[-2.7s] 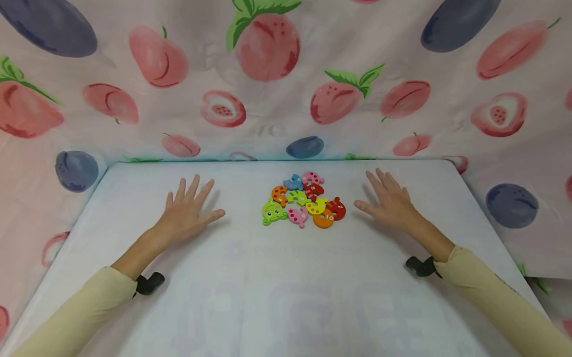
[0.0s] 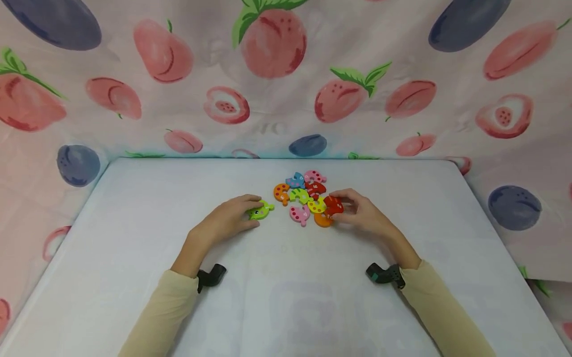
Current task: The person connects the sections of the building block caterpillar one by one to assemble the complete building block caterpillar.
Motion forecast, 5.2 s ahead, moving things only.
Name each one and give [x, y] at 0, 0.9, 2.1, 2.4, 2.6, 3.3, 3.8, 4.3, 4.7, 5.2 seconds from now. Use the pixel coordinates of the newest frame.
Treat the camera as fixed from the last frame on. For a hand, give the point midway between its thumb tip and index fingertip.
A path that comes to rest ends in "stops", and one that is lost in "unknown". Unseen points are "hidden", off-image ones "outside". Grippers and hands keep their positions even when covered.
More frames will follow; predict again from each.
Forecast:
green caterpillar head block: [260, 210] [245, 213] [224, 208] stops
red number 2 block: [333, 206] [270, 219] [242, 209] stops
left hand: [264, 215] [251, 218] [233, 210] stops
right hand: [332, 206] [266, 220] [240, 209] stops

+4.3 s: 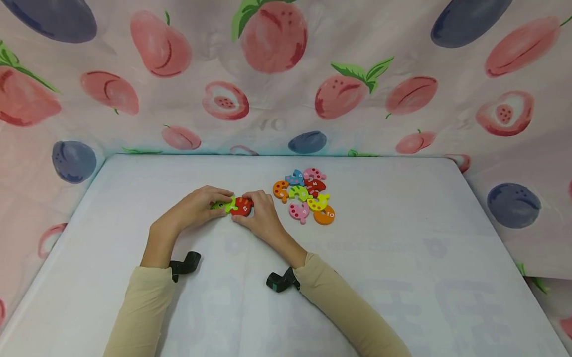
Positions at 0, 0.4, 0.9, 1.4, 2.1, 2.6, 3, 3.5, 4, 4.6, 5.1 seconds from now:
red number 2 block: [242, 206] [242, 207] [242, 207] [242, 207] [240, 207] [244, 207] [244, 207] [230, 200] stops
left hand: [231, 207] [232, 207] [232, 207] [232, 207] [233, 205] [241, 207] [244, 209] [231, 201] stops
right hand: [239, 207] [239, 207] [239, 207] [239, 207] [239, 209] [242, 209] [258, 198] [274, 190] [276, 192] [279, 191] [281, 192]

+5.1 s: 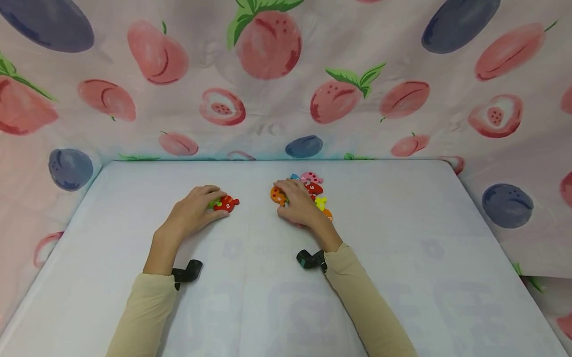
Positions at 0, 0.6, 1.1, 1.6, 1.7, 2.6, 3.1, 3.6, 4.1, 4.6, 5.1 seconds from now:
green caterpillar head block: [214, 203] [215, 203] [215, 203] [214, 203] [214, 203] [213, 193] stops
orange spotted block: [278, 194] [277, 191] [281, 191] [277, 189] [277, 187] [257, 198] [249, 200] [241, 199] stops
right hand: [278, 196] [276, 191] [276, 193] [275, 186] [276, 183] [254, 200] [246, 202] [238, 201] stops

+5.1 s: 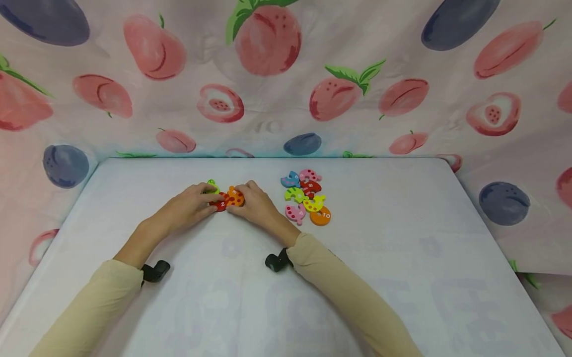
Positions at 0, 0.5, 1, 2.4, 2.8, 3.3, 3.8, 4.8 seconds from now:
green caterpillar head block: [210, 188] [210, 188] [210, 188] hidden [219, 188] [225, 189] [230, 188] [231, 189]
orange spotted block: [235, 197] [235, 198] [235, 198] [236, 200] [236, 206] [236, 212] stops
pink spotted block: [295, 212] [295, 212] [295, 212] [295, 213] [292, 215] [288, 217] [277, 222] [276, 218]
right hand: [233, 198] [233, 199] [233, 199] [296, 222] [291, 222] [286, 224] [273, 226] [273, 219]

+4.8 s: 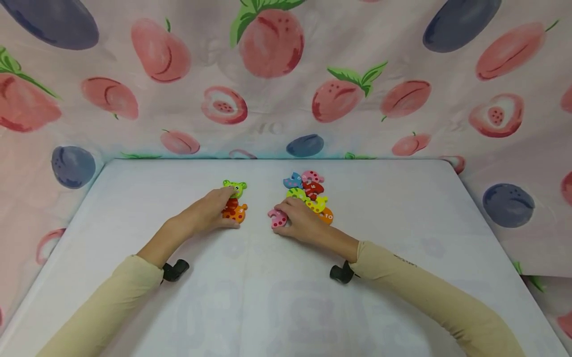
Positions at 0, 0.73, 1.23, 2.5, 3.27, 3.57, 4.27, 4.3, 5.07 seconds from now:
pink spotted block: [279, 218] [274, 211] [256, 208] [248, 206] stops
right hand: [276, 220] [271, 213] [254, 209] [246, 208] [246, 208] [246, 209] [271, 209] [275, 209] [323, 216]

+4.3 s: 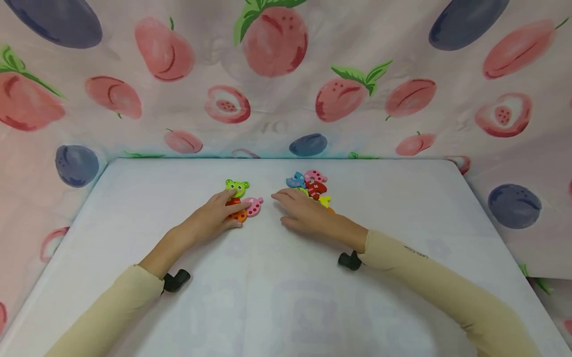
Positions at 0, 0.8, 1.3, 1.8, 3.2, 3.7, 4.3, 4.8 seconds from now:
lime green spotted block: [301, 191] [301, 191] [301, 191] [299, 195] [295, 197] [286, 201] stops
right hand: [278, 208] [326, 216] [323, 219] [303, 207] [293, 211] [287, 215] [287, 208] [281, 204]

